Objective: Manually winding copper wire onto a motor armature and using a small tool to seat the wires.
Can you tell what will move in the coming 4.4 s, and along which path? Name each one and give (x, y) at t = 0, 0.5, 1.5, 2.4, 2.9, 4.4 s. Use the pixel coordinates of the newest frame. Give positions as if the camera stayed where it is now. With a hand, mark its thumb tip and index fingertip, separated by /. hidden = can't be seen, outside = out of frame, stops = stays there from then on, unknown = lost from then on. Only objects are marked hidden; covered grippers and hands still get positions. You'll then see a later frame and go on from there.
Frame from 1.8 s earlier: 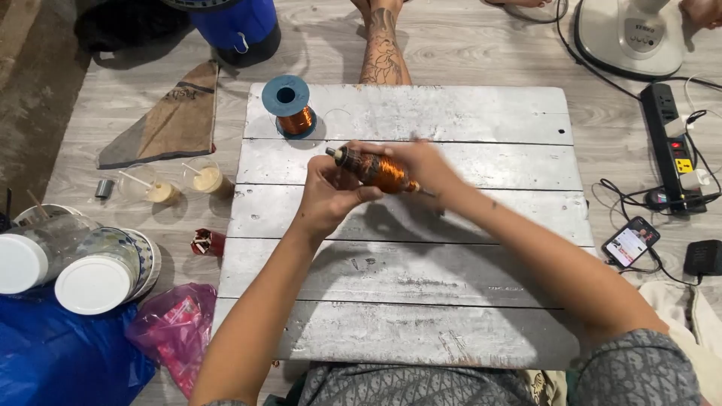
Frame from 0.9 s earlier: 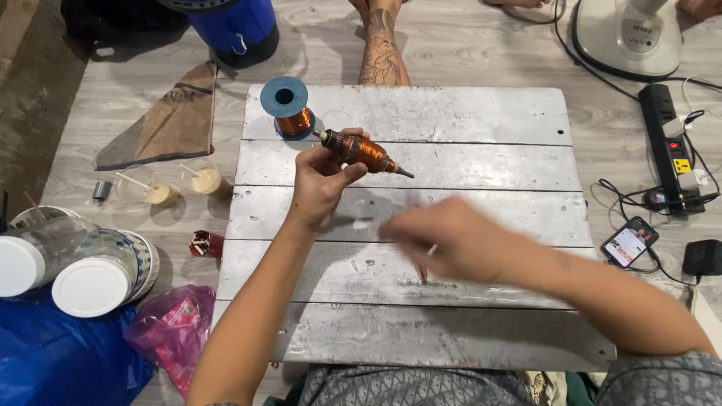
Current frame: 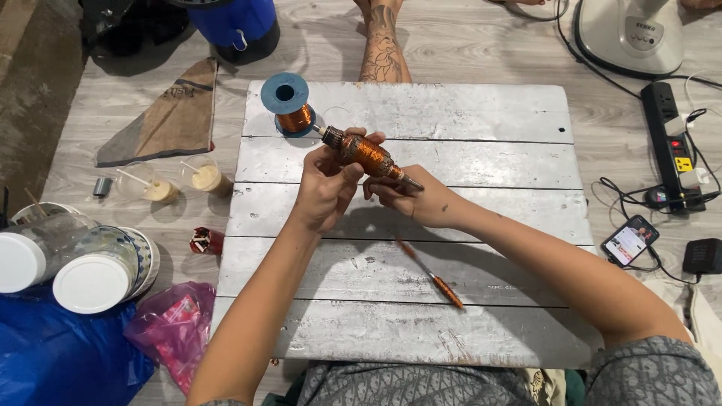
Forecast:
copper-wound motor armature: (367, 156) (357, 148) (385, 167) (396, 131) (431, 117) (377, 158)
orange and silver pen: (430, 274) (433, 266) (459, 260) (458, 252) hidden (439, 227)
left hand: (360, 164)/(362, 130) (348, 154)/(353, 122) (393, 185)/(392, 152) (409, 148)/(408, 120) (442, 135)/(434, 93) (377, 162)/(370, 146)
right hand: (373, 184)/(383, 204) (384, 193)/(392, 206) (439, 111)/(426, 117) (437, 142)/(431, 151) (397, 160)/(396, 196) (424, 207)/(420, 199)

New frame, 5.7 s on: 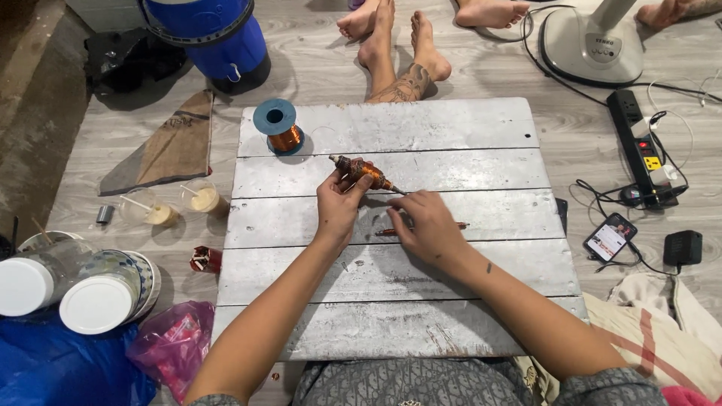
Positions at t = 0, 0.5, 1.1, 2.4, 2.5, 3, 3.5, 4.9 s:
copper-wound motor armature: (365, 174) (369, 175) (387, 196) (409, 188) (410, 189) (410, 188) (411, 185) (415, 183)
left hand: (372, 177)/(357, 163) (385, 186)/(369, 164) (400, 209)/(392, 188) (260, 161)/(333, 127) (268, 161)/(333, 162) (335, 160)/(311, 189) (348, 170)/(344, 138) (335, 186)/(341, 194)
right hand: (389, 214)/(388, 207) (370, 225)/(366, 213) (394, 217)/(410, 207) (404, 201)/(402, 190) (404, 200)/(402, 193) (402, 200)/(400, 189) (407, 198)/(402, 184) (412, 193)/(405, 178)

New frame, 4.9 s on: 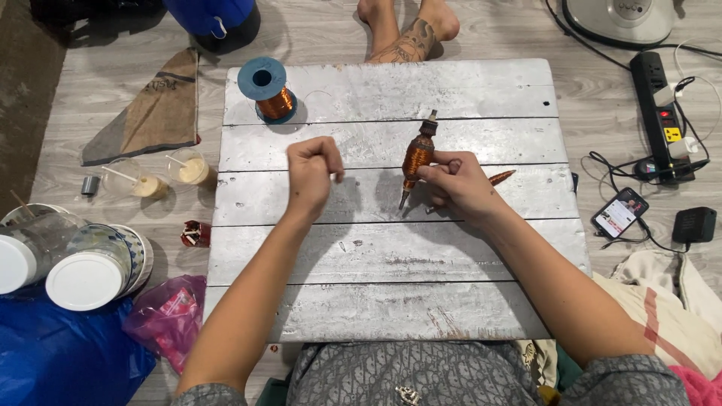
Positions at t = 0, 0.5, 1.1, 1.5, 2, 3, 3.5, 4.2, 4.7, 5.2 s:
copper-wound motor armature: (419, 159) (410, 165) (404, 170) (408, 168) (403, 173) (392, 204) (376, 165) (363, 159) (301, 124) (226, 110)
orange and silver pen: (473, 191) (473, 191) (473, 191) (473, 191) (473, 191) (473, 191) (473, 191) (433, 166) (450, 147) (495, 120)
left hand: (332, 162)/(338, 172) (412, 181)/(409, 143) (388, 173)/(410, 145) (405, 190)/(410, 144) (408, 183)/(408, 148) (398, 212)/(383, 187) (387, 175)/(374, 152) (374, 168)/(369, 150) (298, 122)/(309, 129) (212, 107)/(234, 112)
right hand: (416, 170)/(408, 154) (404, 182)/(403, 164) (397, 190)/(397, 178) (408, 180)/(404, 165) (397, 191)/(397, 183) (415, 182)/(417, 179) (402, 191)/(403, 187) (396, 196)/(396, 177) (440, 154)/(431, 147) (491, 125)/(479, 116)

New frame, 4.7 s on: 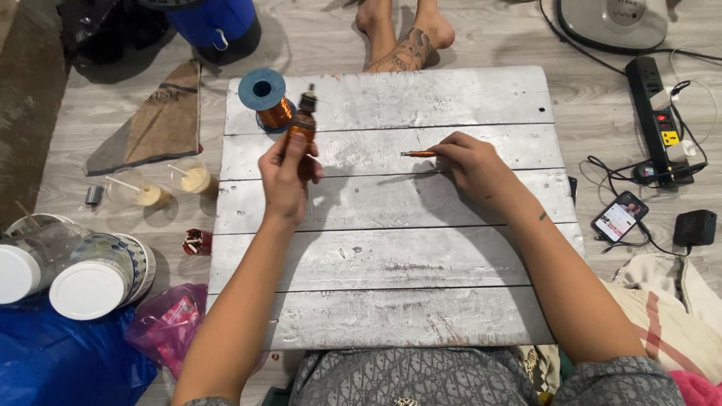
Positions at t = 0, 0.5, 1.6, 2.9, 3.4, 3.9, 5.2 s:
copper-wound motor armature: (302, 133) (229, 121) (329, 152) (354, 171) (367, 212) (350, 167) (366, 172)
orange and silver pen: (449, 155) (494, 127) (500, 144) (500, 144) (500, 144) (500, 144) (433, 171)
left hand: (299, 132)/(310, 138) (215, 118)/(237, 123) (337, 157)/(335, 140) (366, 187)/(342, 165) (370, 226)/(360, 198) (357, 182)/(336, 161) (378, 181)/(373, 165)
right hand: (440, 161)/(431, 154) (491, 131)/(478, 123) (384, 181)/(377, 147) (379, 198)/(384, 199) (389, 175)/(391, 178) (375, 203)/(376, 207) (381, 191)/(384, 183)

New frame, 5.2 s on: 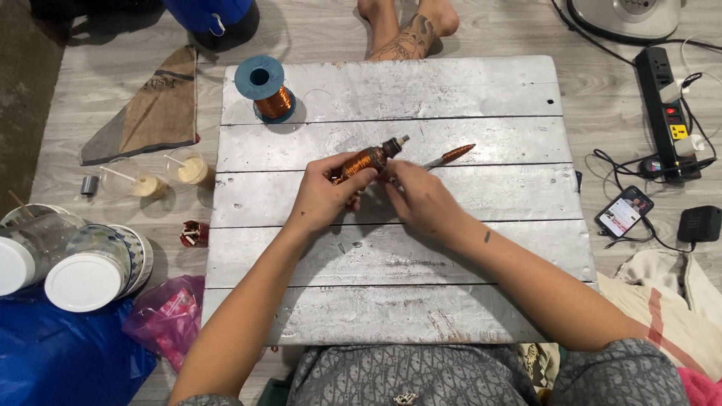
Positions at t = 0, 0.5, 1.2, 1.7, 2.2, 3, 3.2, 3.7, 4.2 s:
copper-wound motor armature: (363, 165) (307, 134) (167, 125) (197, 111) (335, 151) (383, 211) (377, 186) (367, 175) (379, 199)
orange and silver pen: (432, 164) (443, 148) (489, 110) (496, 133) (500, 139) stops
left hand: (375, 174)/(370, 157) (308, 130)/(316, 134) (143, 123)/(165, 113) (184, 110)/(210, 119) (341, 153)/(343, 145) (381, 222)/(378, 202) (379, 193)/(370, 178) (362, 185)/(357, 164) (378, 207)/(373, 188)
right hand: (379, 183)/(382, 176) (415, 152)/(405, 137) (470, 106)/(468, 90) (488, 122)/(492, 103) (370, 193)/(362, 163) (403, 168)/(403, 166) (395, 182)/(394, 180) (382, 193)/(386, 200) (394, 187)/(396, 185)

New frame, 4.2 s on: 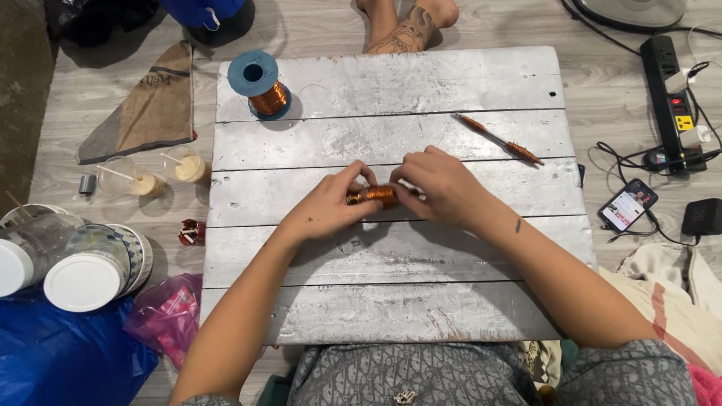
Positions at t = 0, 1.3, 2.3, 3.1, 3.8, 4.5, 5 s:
copper-wound motor armature: (380, 196) (371, 168) (303, 126) (171, 114) (157, 113) (340, 147) (370, 177)
orange and silver pen: (498, 139) (498, 139) (449, 135) (496, 108) (510, 108) (519, 116) (519, 116)
left hand: (379, 204)/(375, 185) (373, 175)/(374, 164) (299, 124)/(312, 137) (152, 113)/(171, 103) (149, 116)/(171, 119) (349, 153)/(350, 143) (373, 193)/(372, 160)
right hand: (395, 184)/(397, 181) (391, 189)/(396, 188) (439, 143)/(431, 132) (486, 107)/(475, 101) (515, 101)/(509, 94) (371, 196)/(364, 169) (386, 191)/(400, 203)

